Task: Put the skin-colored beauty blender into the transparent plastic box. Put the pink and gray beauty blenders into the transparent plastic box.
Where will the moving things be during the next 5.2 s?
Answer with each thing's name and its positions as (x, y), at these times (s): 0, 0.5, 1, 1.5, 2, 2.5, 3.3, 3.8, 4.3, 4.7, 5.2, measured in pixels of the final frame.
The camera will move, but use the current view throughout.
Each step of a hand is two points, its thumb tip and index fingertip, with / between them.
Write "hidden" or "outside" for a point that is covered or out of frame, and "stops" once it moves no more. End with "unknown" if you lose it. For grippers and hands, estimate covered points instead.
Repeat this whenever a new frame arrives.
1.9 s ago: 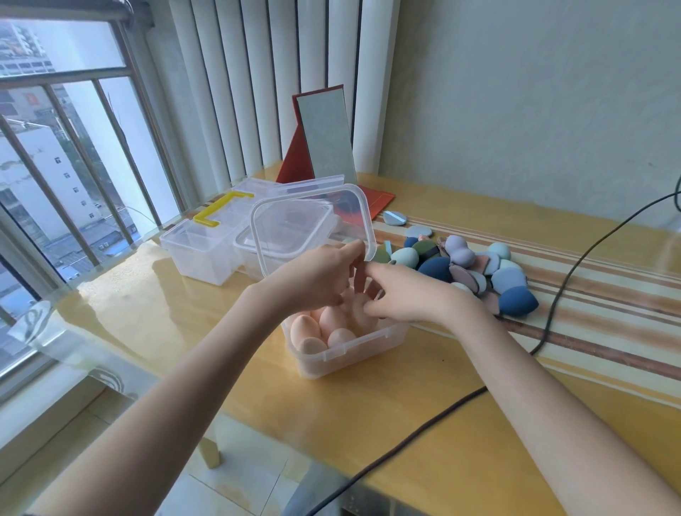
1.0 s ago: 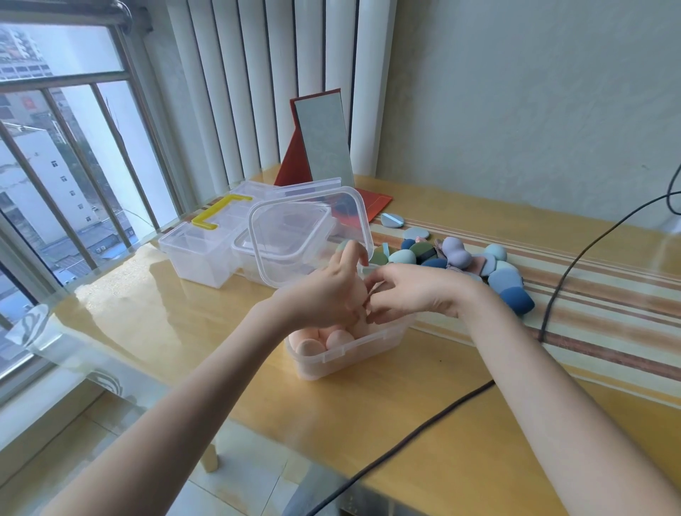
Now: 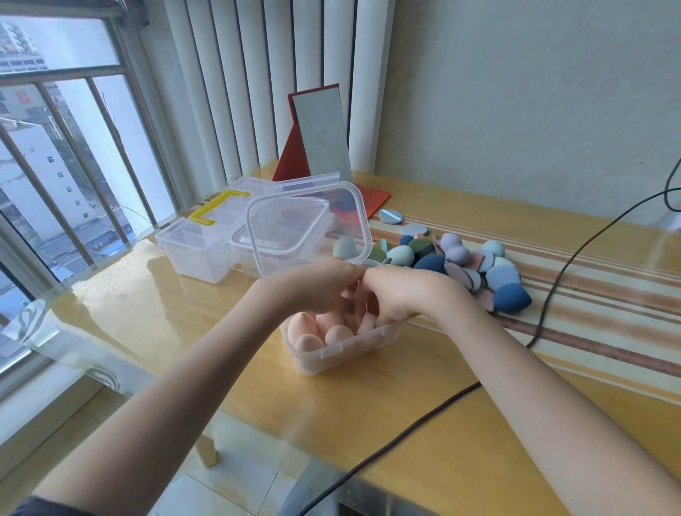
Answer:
skin-colored beauty blender: (346, 302) (348, 305) (348, 308) (345, 314) (353, 318) stops
left hand: (354, 305)/(358, 297) (343, 312)/(354, 301) (331, 287)/(354, 284) (326, 289)/(342, 284) (328, 285)/(343, 281) (339, 300)/(355, 285) (358, 315)/(359, 297) (353, 307)/(354, 295) (338, 288)/(361, 282) (340, 259)/(362, 265) (390, 245)/(394, 247)
right hand: (375, 321)/(352, 316) (365, 322)/(353, 319) (370, 301)/(357, 294) (337, 303)/(339, 298) (340, 303)/(343, 292) (346, 316)/(353, 299) (355, 325)/(368, 301) (356, 332)/(351, 326) (363, 294)/(361, 306) (382, 256)/(382, 274) (436, 252)/(426, 254)

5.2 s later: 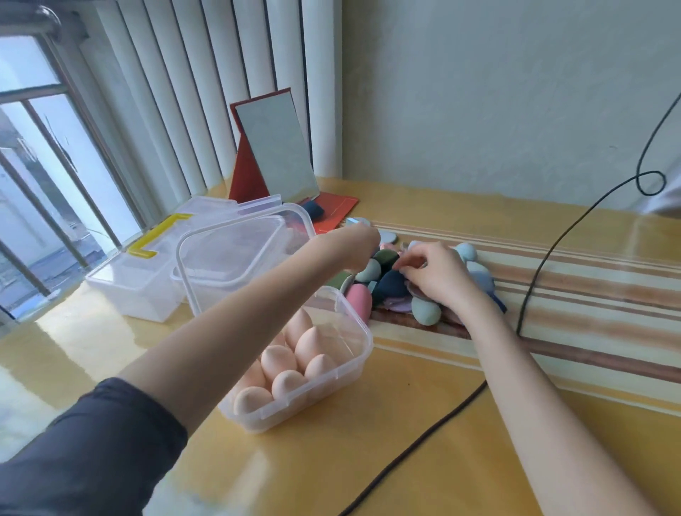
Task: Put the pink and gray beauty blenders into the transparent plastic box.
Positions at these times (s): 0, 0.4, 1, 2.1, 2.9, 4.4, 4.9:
pink beauty blender: (359, 301) (343, 296) (377, 242) (358, 240) (295, 228) (307, 240) (296, 230)
gray beauty blender: (426, 264) (426, 264) hidden (377, 237) (322, 224) (333, 238) (322, 226)
dark blue beauty blender: (390, 285) (390, 285) (390, 285) (390, 285) (435, 269) (403, 275) (403, 275)
left hand: (352, 260)/(359, 261) (354, 259)/(367, 257) (386, 255)/(374, 254) (385, 225)/(373, 215) (325, 208)/(322, 205) (339, 224)/(336, 218) (327, 213)/(325, 206)
right hand: (402, 264)/(391, 268) (346, 310)/(353, 290) (385, 240)/(395, 245) (419, 230)/(404, 234) (445, 255)/(429, 256) (383, 258)/(382, 248) (426, 256)/(425, 246)

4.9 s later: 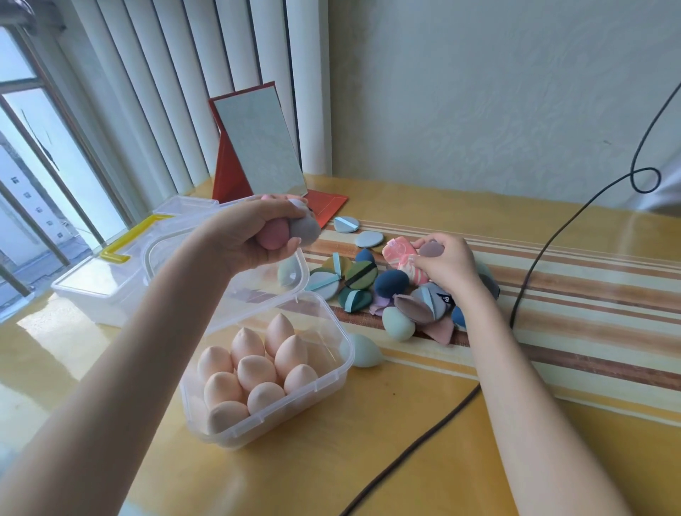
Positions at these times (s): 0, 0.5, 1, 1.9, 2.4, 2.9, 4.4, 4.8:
skin-colored beauty blender: hidden hidden hidden hidden (294, 200) (298, 297) (294, 329) (294, 329)
pink beauty blender: (272, 233) (257, 229) (242, 240) (231, 260) (220, 270) (224, 287) (267, 289) (284, 317)
gray beauty blender: (303, 228) (290, 225) (275, 231) (259, 253) (244, 260) (247, 295) (279, 289) (301, 306)
left hand: (307, 214)/(305, 207) (291, 211)/(290, 202) (280, 224)/(283, 207) (268, 242)/(276, 227) (252, 250)/(266, 234) (268, 290)/(258, 269) (302, 296)/(278, 265) (313, 333)/(292, 297)
right hand: (415, 257)/(414, 247) (335, 270)/(327, 254) (361, 272)/(349, 276) (273, 244)/(266, 226) (290, 195)/(288, 179) (295, 301)/(291, 277) (286, 308)/(274, 256) (297, 321)/(298, 288)

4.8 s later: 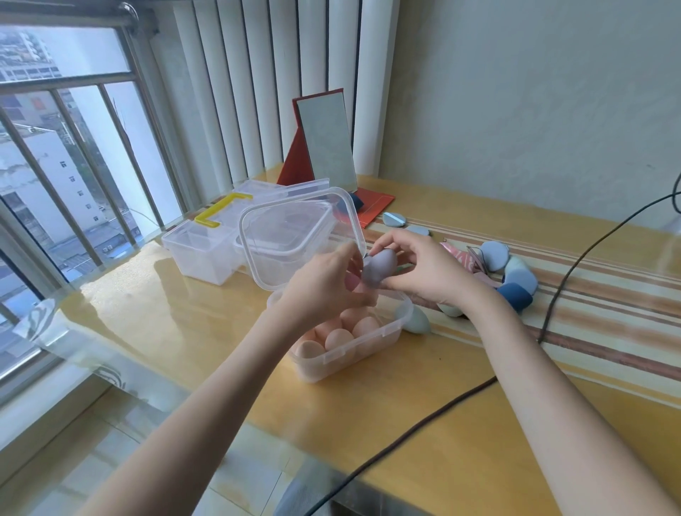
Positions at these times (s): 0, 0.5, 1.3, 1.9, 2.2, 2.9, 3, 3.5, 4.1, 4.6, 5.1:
pink beauty blender: (353, 281) (355, 283) (357, 285) (364, 253) (390, 287) (382, 316) (385, 312) hidden hidden (386, 316) (386, 316)
gray beauty blender: (379, 267) (375, 303) stops
left hand: (377, 297)/(361, 265) (361, 297)/(360, 283) (367, 296)/(362, 273) (358, 208)/(365, 231) (375, 289)/(366, 273) (381, 323)/(377, 306) (380, 321)/(377, 301) (376, 322)/(376, 303) (375, 323)/(376, 311) (272, 250)/(239, 238) (319, 299)/(313, 280)
right hand: (368, 283)/(371, 256) (372, 296)/(362, 283) (365, 291)/(362, 282) (346, 260)/(348, 245) (386, 299)/(386, 275) (385, 320)/(377, 305) (379, 312)/(379, 299) (371, 312)/(379, 290) (376, 296)/(381, 290) (357, 202)/(341, 210) (359, 272)/(368, 263)

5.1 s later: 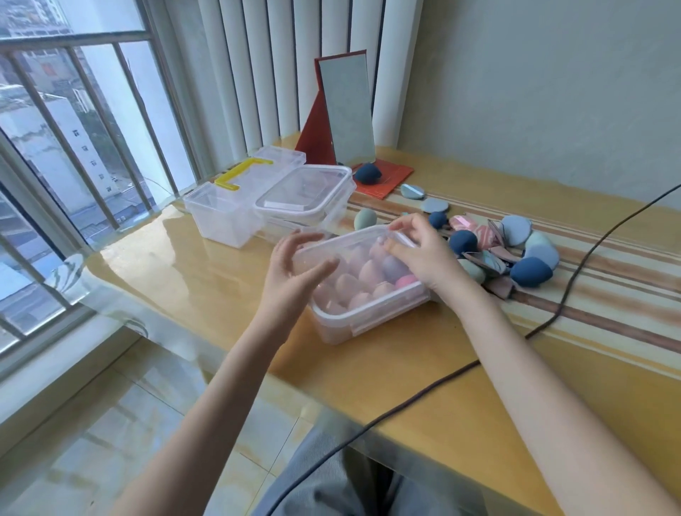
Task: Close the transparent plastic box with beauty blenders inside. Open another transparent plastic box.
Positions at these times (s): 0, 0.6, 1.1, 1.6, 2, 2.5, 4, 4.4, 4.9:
transparent lidded plastic box: (364, 284) (358, 284) (268, 269) (256, 261) stops
transparent lidded plastic box: (305, 199) (305, 199) (305, 199) (311, 195) (318, 189) (332, 175) (390, 273) (399, 272) (399, 272)
light green beauty blender: (428, 292) (428, 292) (428, 292) (428, 292) (428, 292) (428, 292) (428, 292) (451, 338) (425, 253)
left hand: (340, 261)/(334, 243) (369, 323)/(322, 257) (222, 294)/(241, 247) (286, 218)/(288, 192) (331, 192)/(323, 173) (256, 59)/(260, 74) (353, 174)/(345, 134) (456, 349)/(475, 318) (439, 227)/(432, 248)
right hand: (378, 239)/(388, 231) (408, 235)/(395, 233) (314, 266)/(301, 256) (350, 190)/(341, 208) (362, 200)/(357, 207) (363, 220)/(346, 201) (501, 242)/(486, 234) (496, 246)/(482, 240) (532, 229)/(520, 214)

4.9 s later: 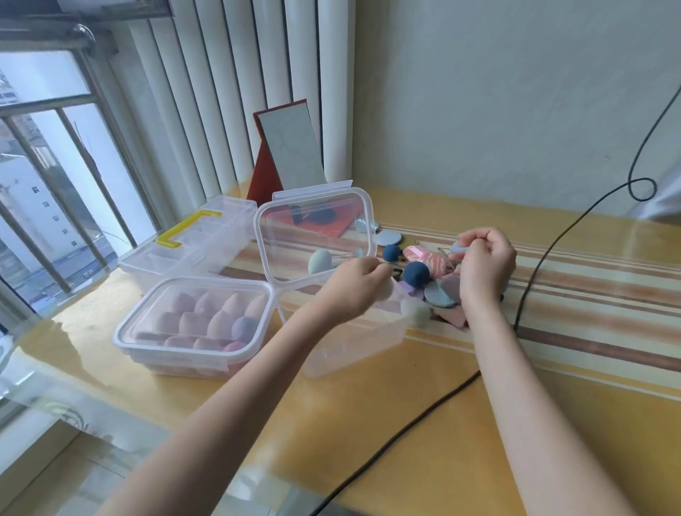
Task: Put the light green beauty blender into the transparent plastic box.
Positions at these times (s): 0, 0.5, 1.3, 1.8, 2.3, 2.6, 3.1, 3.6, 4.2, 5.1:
light green beauty blender: (383, 287) (369, 286) (361, 271) (358, 268) (354, 256) (310, 274) (252, 279) (297, 302) (287, 302) (291, 308)
light green beauty blender: hidden (463, 249) (468, 251) (431, 243) (377, 231) (331, 252) (280, 258) (312, 285) (324, 307) hidden
light green beauty blender: (478, 264) (471, 265) (480, 259) (452, 258) (390, 242) (357, 260) (296, 319) (299, 325) (303, 335) (303, 335)
left hand: (384, 267)/(381, 287) (388, 283)/(371, 296) (386, 278)/(374, 277) (386, 279)/(375, 275) (375, 246)/(373, 222) (333, 250)/(332, 230) (290, 270)/(274, 241) (309, 304)/(303, 280) (308, 301)/(293, 281) (311, 318)/(305, 286)
right hand: (475, 256)/(461, 244) (463, 271)/(475, 263) (486, 241)/(475, 254) (448, 245)/(454, 260) (384, 221)/(374, 234) (360, 239)/(348, 249) (303, 318)/(297, 303) (319, 310)/(301, 292) (315, 321)/(312, 302) (304, 306)/(299, 292)

